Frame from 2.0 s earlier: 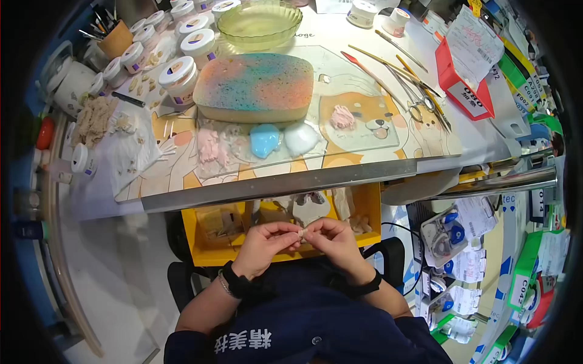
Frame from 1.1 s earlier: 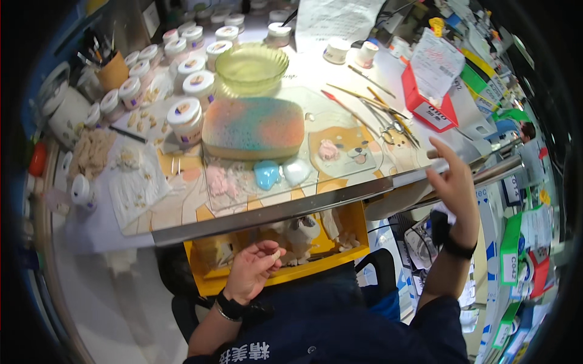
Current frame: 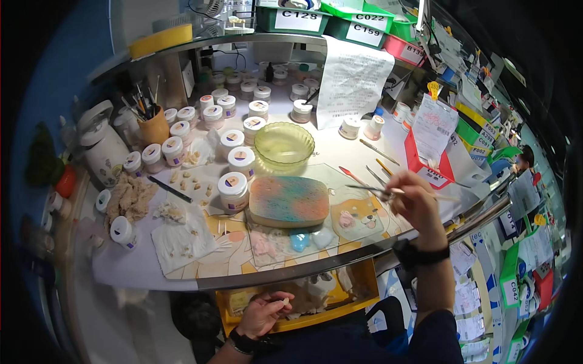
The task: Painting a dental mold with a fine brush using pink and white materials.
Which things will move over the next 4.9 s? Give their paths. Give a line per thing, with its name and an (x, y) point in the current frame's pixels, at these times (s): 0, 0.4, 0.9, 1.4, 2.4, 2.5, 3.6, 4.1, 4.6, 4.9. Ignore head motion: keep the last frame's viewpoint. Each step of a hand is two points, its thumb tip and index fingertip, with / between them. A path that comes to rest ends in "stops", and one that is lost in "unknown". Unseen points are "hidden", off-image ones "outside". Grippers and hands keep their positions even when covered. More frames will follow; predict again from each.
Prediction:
small ivory dental mold: (286, 301) (269, 302) (264, 296) (265, 296) (266, 297) (268, 295) (273, 292) stops
fine brush with light wooden handle: (401, 193) (349, 161) (328, 283) (329, 269) (325, 272) (324, 289) (327, 316) stops
left hand: (277, 304)/(283, 295) (259, 304)/(266, 295) (254, 299)/(260, 289) (256, 299)/(261, 290) (257, 300)/(263, 291) (259, 300)/(263, 290) (265, 297)/(268, 288) stops
right hand: (405, 189)/(393, 186) (334, 162)/(332, 159) (317, 275)/(308, 269) (303, 257)/(301, 254) (307, 263)/(298, 253) (309, 283)/(295, 269) (300, 310)/(294, 304) stops

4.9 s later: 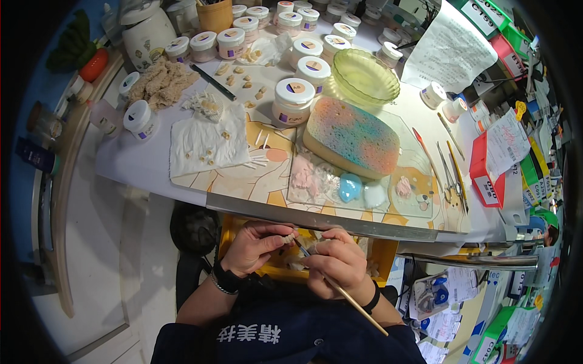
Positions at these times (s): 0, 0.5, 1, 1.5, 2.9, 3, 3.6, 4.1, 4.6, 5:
fine brush with light wooden handle: (339, 288) (339, 290) (339, 291) (339, 291) (368, 233) (368, 232) (340, 289) (330, 294) stops
right hand: (313, 268)/(309, 260) (312, 271)/(307, 264) (312, 273)/(306, 265) (314, 269)/(308, 260) (341, 200)/(343, 192) (341, 200)/(343, 192) (321, 270)/(315, 260) (304, 273)/(300, 268) (305, 272)/(301, 266) (303, 271)/(301, 263)

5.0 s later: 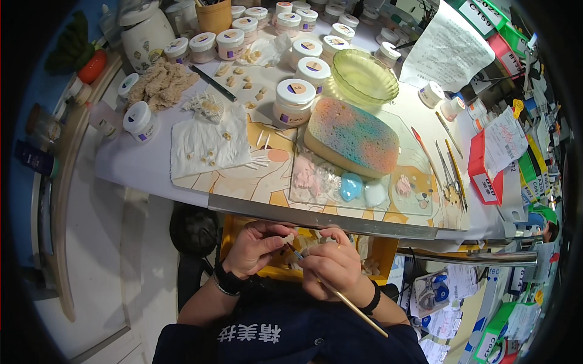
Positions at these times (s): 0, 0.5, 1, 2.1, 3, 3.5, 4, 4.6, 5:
fine brush with light wooden handle: (336, 293) (338, 288) (308, 256) (320, 264) (306, 253) (302, 252) (310, 259) (364, 278) (375, 245)
right hand: (306, 270)/(304, 262) (308, 268)/(307, 261) (319, 276)/(331, 276) (317, 274)/(328, 276) (314, 277)/(328, 278) (315, 274)/(329, 276) (314, 269)/(326, 272) (346, 256)/(346, 249) (343, 220)/(345, 213)

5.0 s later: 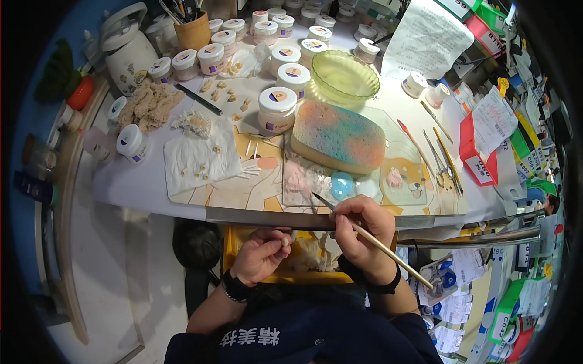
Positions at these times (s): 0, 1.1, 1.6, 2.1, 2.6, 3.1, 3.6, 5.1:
fine brush with light wooden handle: (372, 239) (362, 228) (343, 273) (336, 284) (339, 283) stops
right hand: (337, 218)/(338, 212) (330, 202)/(332, 195) (324, 256)/(317, 245) (312, 268)/(307, 266) stops

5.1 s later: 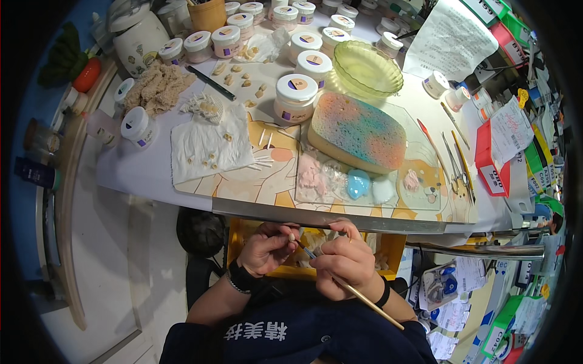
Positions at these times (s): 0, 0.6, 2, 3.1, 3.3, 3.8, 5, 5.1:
small ivory dental mold: (292, 238) (293, 236) (310, 244) (302, 237) stops
fine brush with light wooden handle: (349, 287) (367, 280) (338, 288) (380, 236) (379, 236) (371, 240) (384, 232) (386, 235)
left hand: (281, 239)/(282, 231) (282, 239)/(283, 230) (306, 248)/(308, 237) (291, 239)/(296, 229) stops
right hand: (321, 268)/(317, 264) (338, 268)/(334, 262) (317, 264)/(315, 244) (355, 215)/(351, 204) (353, 215)/(350, 204) (352, 218)/(345, 206) (359, 211)/(355, 204) (359, 214)/(354, 206)

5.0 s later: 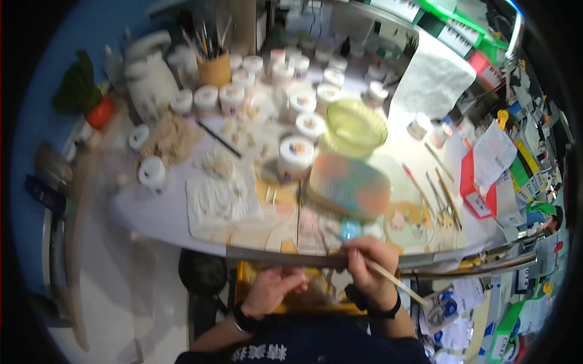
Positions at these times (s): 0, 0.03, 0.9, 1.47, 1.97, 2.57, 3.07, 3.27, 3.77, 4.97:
fine brush with light wooden handle: (374, 267) (376, 269) (351, 315) (354, 315) (353, 316) (352, 315) (353, 316) (355, 317) (385, 310) (360, 292)
right hand: (352, 251)/(348, 245) (352, 254)/(347, 248) (328, 301)/(326, 297) (330, 300)/(327, 296) (328, 300)/(324, 296) (328, 300)/(323, 294) (329, 301)/(325, 296) (330, 301)/(326, 297) (338, 300)/(343, 293) (361, 289)/(364, 279)

